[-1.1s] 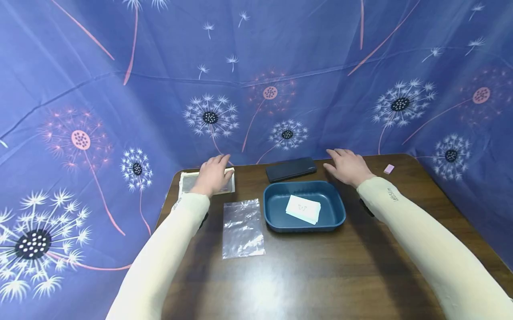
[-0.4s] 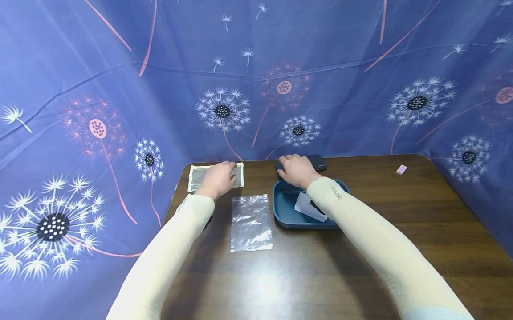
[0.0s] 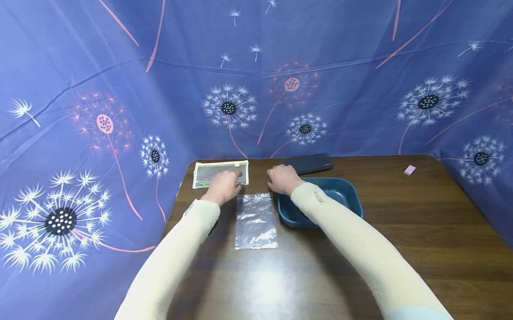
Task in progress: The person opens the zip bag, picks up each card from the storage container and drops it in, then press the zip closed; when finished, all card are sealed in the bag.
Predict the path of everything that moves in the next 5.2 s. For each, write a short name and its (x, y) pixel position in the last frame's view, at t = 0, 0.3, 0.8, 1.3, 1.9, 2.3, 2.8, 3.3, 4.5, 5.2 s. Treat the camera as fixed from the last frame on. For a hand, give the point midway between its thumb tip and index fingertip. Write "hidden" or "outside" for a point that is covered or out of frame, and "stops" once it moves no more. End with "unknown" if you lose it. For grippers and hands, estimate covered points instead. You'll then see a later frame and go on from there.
clear zip bag: (256, 221) (256, 221) (255, 222) (255, 220) (258, 197) (262, 180) (253, 187) (252, 201) (257, 200) (256, 200)
left hand: (244, 181) (247, 197) (247, 202) (244, 195) (245, 172) (246, 164) (246, 174) (243, 184) (263, 197) (258, 197)
right hand: (275, 181) (271, 193) (268, 196) (270, 193) (273, 172) (272, 168) (268, 191) (270, 206) stops

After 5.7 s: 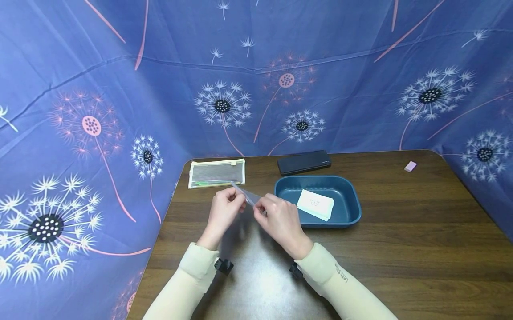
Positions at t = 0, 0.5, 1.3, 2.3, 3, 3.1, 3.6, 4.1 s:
clear zip bag: (248, 201) (245, 198) (249, 190) (253, 191) (255, 192) stops
left hand: (247, 201) (253, 202) (249, 203) (240, 198) (244, 179) (243, 179) (238, 178) (236, 183)
right hand: (261, 210) (258, 204) (263, 196) (270, 180) (266, 182) (266, 182) (273, 185) (280, 189)

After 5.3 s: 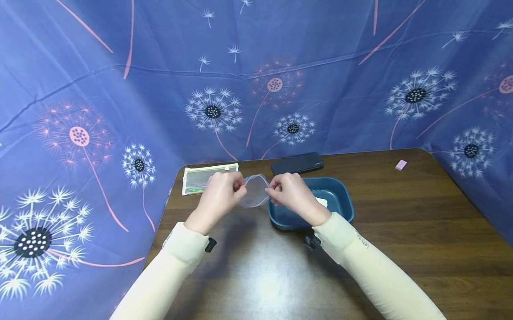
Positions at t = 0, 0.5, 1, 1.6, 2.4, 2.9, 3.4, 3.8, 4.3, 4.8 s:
white paper card: (321, 203) (321, 203) (321, 203) (321, 203) (321, 203) (310, 213) (313, 213) (317, 214) (321, 215) (323, 214)
right hand: (272, 193) (272, 196) (271, 195) (281, 190) (303, 195) (304, 206) (307, 208) (313, 206) (315, 205) (316, 203)

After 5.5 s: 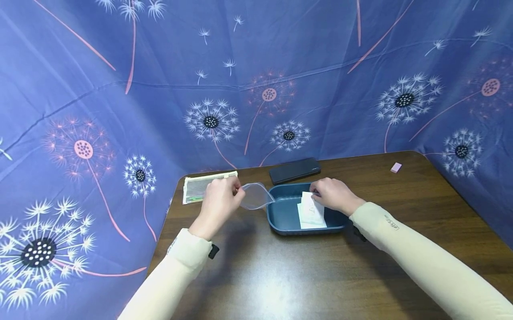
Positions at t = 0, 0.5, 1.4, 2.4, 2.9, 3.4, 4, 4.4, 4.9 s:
white paper card: (313, 207) (317, 207) (277, 170) (256, 191) hidden hidden hidden hidden hidden
right hand: (317, 197) (325, 197) (296, 165) (264, 189) (262, 194) (265, 187) (297, 179) (310, 196) (318, 214)

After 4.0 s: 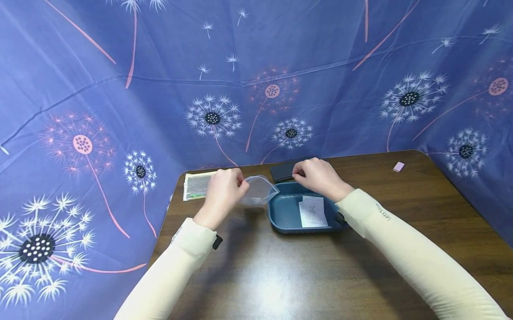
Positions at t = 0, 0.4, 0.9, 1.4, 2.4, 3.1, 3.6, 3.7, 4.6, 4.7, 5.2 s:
white paper card: (313, 210) (313, 210) (313, 208) (312, 207) (314, 201) (297, 174) (259, 192) (258, 194) (256, 195) (256, 196) hidden
right hand: (299, 177) (312, 194) (320, 213) (317, 207) (320, 192) (309, 161) (285, 174) (282, 178) (265, 194) stops

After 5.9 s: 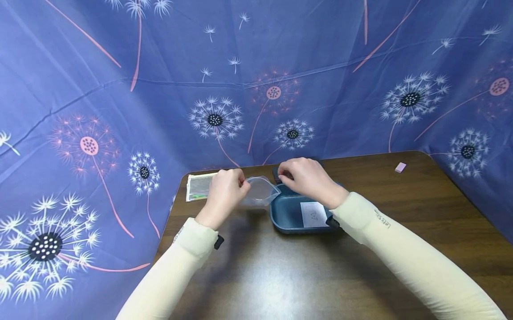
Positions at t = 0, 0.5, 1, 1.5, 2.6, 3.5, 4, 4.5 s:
white paper card: (313, 214) (313, 214) (313, 214) (313, 211) (309, 200) (265, 172) (258, 188) (260, 192)
right hand: (285, 179) (307, 186) (315, 209) (318, 208) (317, 191) (294, 163) (279, 179) (272, 191)

